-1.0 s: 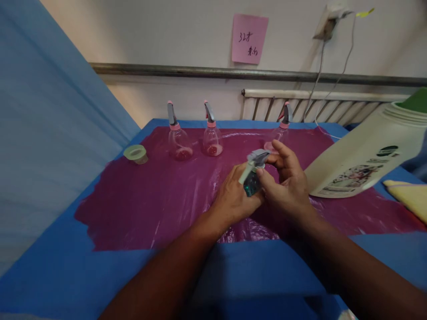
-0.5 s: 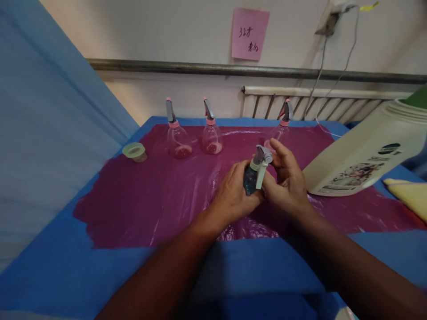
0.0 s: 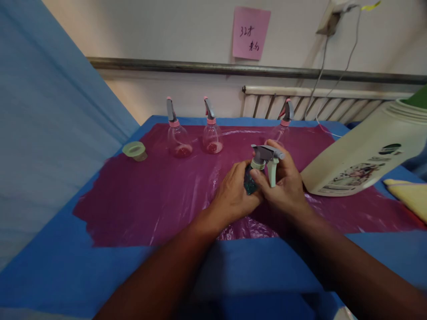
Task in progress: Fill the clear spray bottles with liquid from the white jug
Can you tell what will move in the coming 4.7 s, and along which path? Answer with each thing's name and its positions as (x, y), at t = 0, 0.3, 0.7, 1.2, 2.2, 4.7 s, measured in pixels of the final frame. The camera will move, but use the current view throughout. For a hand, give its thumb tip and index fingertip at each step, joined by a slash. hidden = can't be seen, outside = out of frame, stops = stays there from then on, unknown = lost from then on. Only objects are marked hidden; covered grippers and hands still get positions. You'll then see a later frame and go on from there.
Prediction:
teal clear spray bottle: (250, 181) (251, 181) (256, 179) (257, 182) (253, 172) (254, 175)
grey and green spray head: (264, 156) (268, 154) (384, 107) (123, 265) (134, 215) (134, 215)
white jug with green spout: (364, 154) (364, 154) (364, 154) (364, 154) (364, 154) (342, 158)
left hand: (263, 187)/(256, 168) (262, 187)/(255, 166) (264, 190)/(256, 164) (264, 196)/(256, 168) (264, 193)/(257, 164) (258, 189)/(250, 157)
right hand: (252, 173)/(267, 142) (256, 168)/(270, 141) (325, 155)/(323, 107) (143, 244)/(140, 242) (234, 212)/(218, 193) (368, 131)/(373, 129)

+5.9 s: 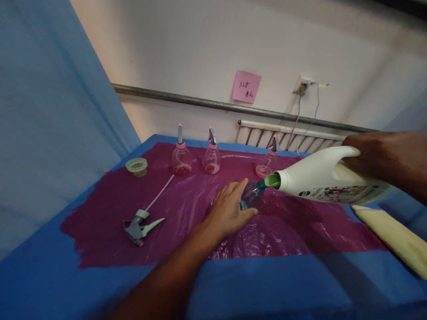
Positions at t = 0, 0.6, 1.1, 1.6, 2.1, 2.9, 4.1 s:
left hand: (255, 210)/(249, 180) (255, 211)/(248, 181) (254, 210)/(249, 180) (254, 211)/(248, 180) (254, 210)/(248, 180) (254, 211)/(250, 181) (249, 204)/(242, 180)
right hand: (343, 160)/(354, 157) (347, 158)/(360, 157) (348, 156)/(359, 156) (347, 156)/(359, 157) (348, 155)/(361, 156) (348, 156)/(355, 156) (330, 172)/(331, 175)

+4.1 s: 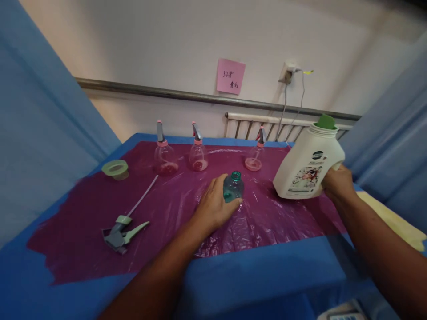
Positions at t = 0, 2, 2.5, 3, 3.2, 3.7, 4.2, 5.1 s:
teal clear spray bottle: (233, 188) (241, 181) (234, 192) stops
grey and green spray head: (119, 236) (139, 181) (268, 138) (246, 171) (248, 170) (246, 170) (245, 173) (241, 174)
left hand: (237, 199)/(229, 176) (236, 199)/(226, 176) (242, 205)/(230, 179) (241, 204)/(235, 184) (241, 205)/(233, 181) (242, 203)/(235, 180) (242, 204)/(235, 179) (240, 199)/(238, 169)
right hand: (314, 162)/(315, 164) (153, 183)/(136, 172) (251, 145)/(256, 137) (237, 183)/(237, 170) (238, 183)/(237, 174) (239, 182)/(237, 172) (237, 183)/(234, 175) (235, 182)/(241, 174)

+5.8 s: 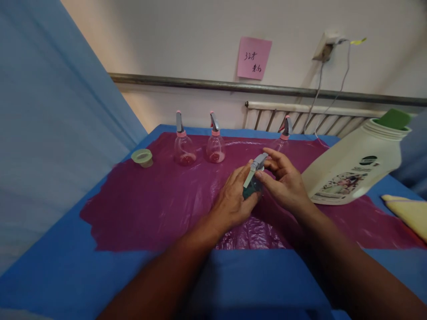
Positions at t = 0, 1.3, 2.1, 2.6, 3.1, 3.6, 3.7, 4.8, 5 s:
teal clear spray bottle: (251, 187) (250, 186) (251, 186) (252, 185) (252, 186) (253, 186) (253, 186) (255, 186) (270, 180)
grey and green spray head: (257, 165) (256, 164) (256, 165) (258, 165) (259, 165) (259, 165) (258, 165) (267, 158) (281, 146)
left hand: (256, 193)/(258, 164) (255, 192)/(257, 163) (256, 191)/(260, 167) (255, 192)/(258, 163) (256, 192)/(258, 161) (256, 192)/(261, 168) (256, 192)/(260, 168) (251, 191)/(245, 158) (246, 189)/(247, 163)
right hand: (255, 174)/(263, 151) (252, 174)/(264, 148) (255, 174)/(264, 150) (259, 174)/(264, 148) (260, 174)/(264, 148) (259, 174)/(265, 147) (259, 174)/(264, 148) (263, 172)/(273, 147) (274, 161)/(280, 150)

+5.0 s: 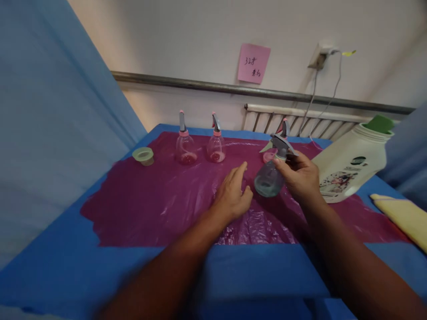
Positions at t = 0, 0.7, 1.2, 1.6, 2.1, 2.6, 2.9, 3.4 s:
teal clear spray bottle: (269, 179) (252, 154) stops
grey and green spray head: (280, 147) (262, 129) stops
pink clear spray bottle: (216, 149) (216, 149) (216, 149) (216, 149) (226, 158) (253, 184) (251, 187) (247, 188)
grey and pink spray head: (216, 124) (216, 124) (216, 124) (216, 124) (234, 127) (267, 156) (262, 161) (254, 163)
left hand: (246, 188)/(247, 163) (253, 194)/(257, 192) (254, 196)/(255, 196) (253, 197)/(253, 197) (259, 186)/(261, 188) (257, 191)/(250, 163) (258, 192)/(255, 178) (257, 191)/(255, 176)
right hand: (273, 160)/(279, 151) (252, 137)/(260, 133) (250, 142)/(258, 124) (215, 137)/(223, 126) (229, 144)/(235, 138) (256, 173)/(261, 165) (252, 180)/(258, 164) (254, 180)/(263, 152)

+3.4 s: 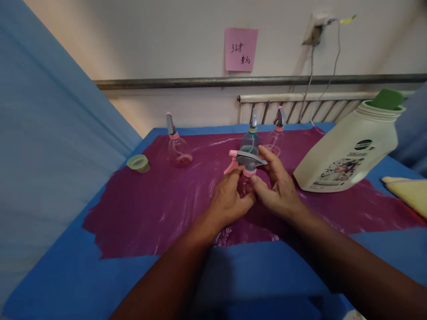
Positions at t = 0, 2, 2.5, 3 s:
grey and pink spray head: (246, 161) (248, 158) (199, 196) (128, 252)
left hand: (255, 188)/(252, 173) (256, 193)/(250, 175) (263, 196)/(253, 172) unknown
right hand: (250, 178)/(257, 147) (246, 174)/(251, 154) unknown

